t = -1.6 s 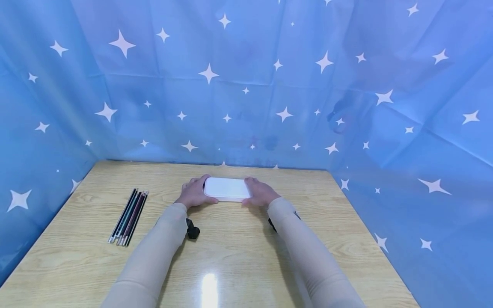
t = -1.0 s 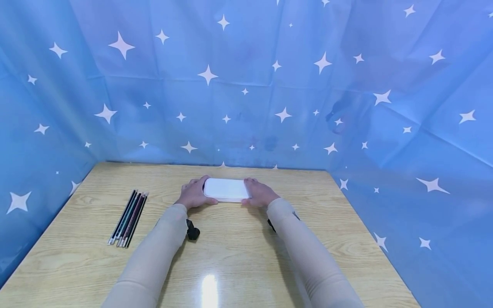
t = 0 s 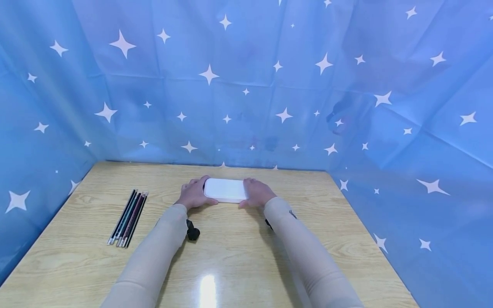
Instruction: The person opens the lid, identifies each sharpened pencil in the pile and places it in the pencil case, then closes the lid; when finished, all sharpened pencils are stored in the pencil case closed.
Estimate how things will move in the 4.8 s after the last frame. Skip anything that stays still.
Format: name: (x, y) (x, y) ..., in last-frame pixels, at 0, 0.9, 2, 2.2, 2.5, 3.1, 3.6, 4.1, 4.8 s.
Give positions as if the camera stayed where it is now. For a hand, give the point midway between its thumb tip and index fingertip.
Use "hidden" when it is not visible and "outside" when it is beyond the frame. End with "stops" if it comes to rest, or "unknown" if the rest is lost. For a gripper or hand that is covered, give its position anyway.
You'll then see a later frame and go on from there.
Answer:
white hinged pencil case: (226, 191) (227, 190) (232, 191) (233, 190) (232, 190) (232, 184) stops
right hand: (247, 193) (247, 190) (251, 184) (254, 182) (256, 177) (260, 162) (262, 158) (261, 158) (264, 162)

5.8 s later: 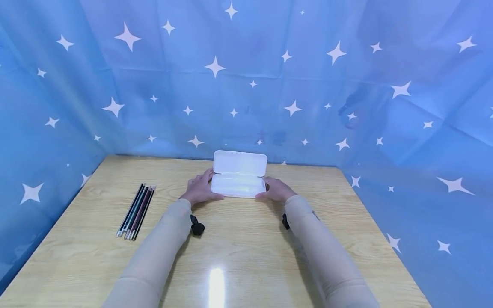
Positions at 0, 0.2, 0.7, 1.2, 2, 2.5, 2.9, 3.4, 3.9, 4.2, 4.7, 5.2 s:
black pencil: (145, 214) (145, 214) (145, 214) (145, 214) (152, 212) (152, 212) (153, 208) (156, 212) stops
left hand: (224, 182) (223, 182) (198, 181) (162, 189) (161, 203) (162, 202) (163, 198) (167, 202) (154, 195) (154, 197) (156, 203) (156, 202)

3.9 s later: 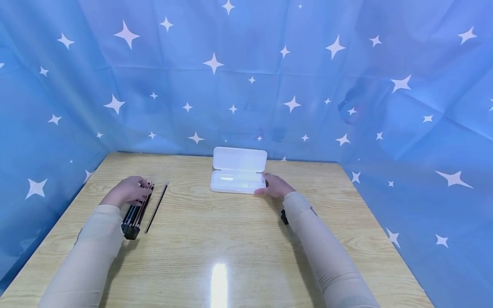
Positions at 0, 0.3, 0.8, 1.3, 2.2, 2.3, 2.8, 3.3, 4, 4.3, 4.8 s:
sharpened black pencil: (145, 207) (145, 207) (148, 208) (149, 207) (153, 200) (153, 199) (156, 197) (163, 191) (175, 181) (182, 173) (193, 167)
left hand: (155, 190) (155, 193) (157, 198) (157, 197) (165, 192) (165, 191) (168, 186) (175, 180) (186, 170) (191, 164) (201, 159)

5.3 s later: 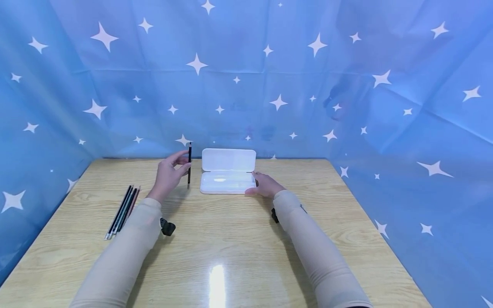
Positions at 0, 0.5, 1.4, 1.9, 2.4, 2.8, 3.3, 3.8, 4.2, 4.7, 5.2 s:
sharpened black pencil: (190, 164) (197, 160) (205, 162) (210, 164) (222, 167) (225, 169) (226, 178) stops
left hand: (196, 157) (203, 152) (212, 155) (218, 159) (229, 167) (232, 170) (223, 169) (203, 164) (177, 165) (150, 170) (143, 186)

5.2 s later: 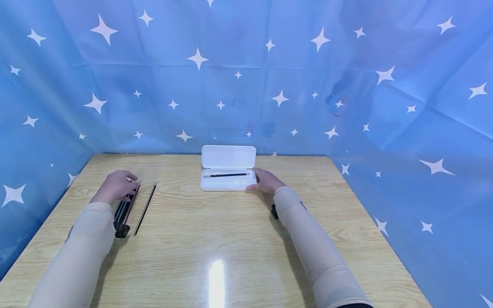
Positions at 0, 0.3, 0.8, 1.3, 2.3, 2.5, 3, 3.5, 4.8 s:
sharpened red pencil: (131, 205) (131, 205) (134, 205) (137, 207) (135, 204) (135, 203) (137, 200) (137, 197) (150, 181)
left hand: (143, 181) (144, 184) (147, 188) (148, 194) (145, 195) (147, 193) (147, 191) (152, 187) (162, 171)

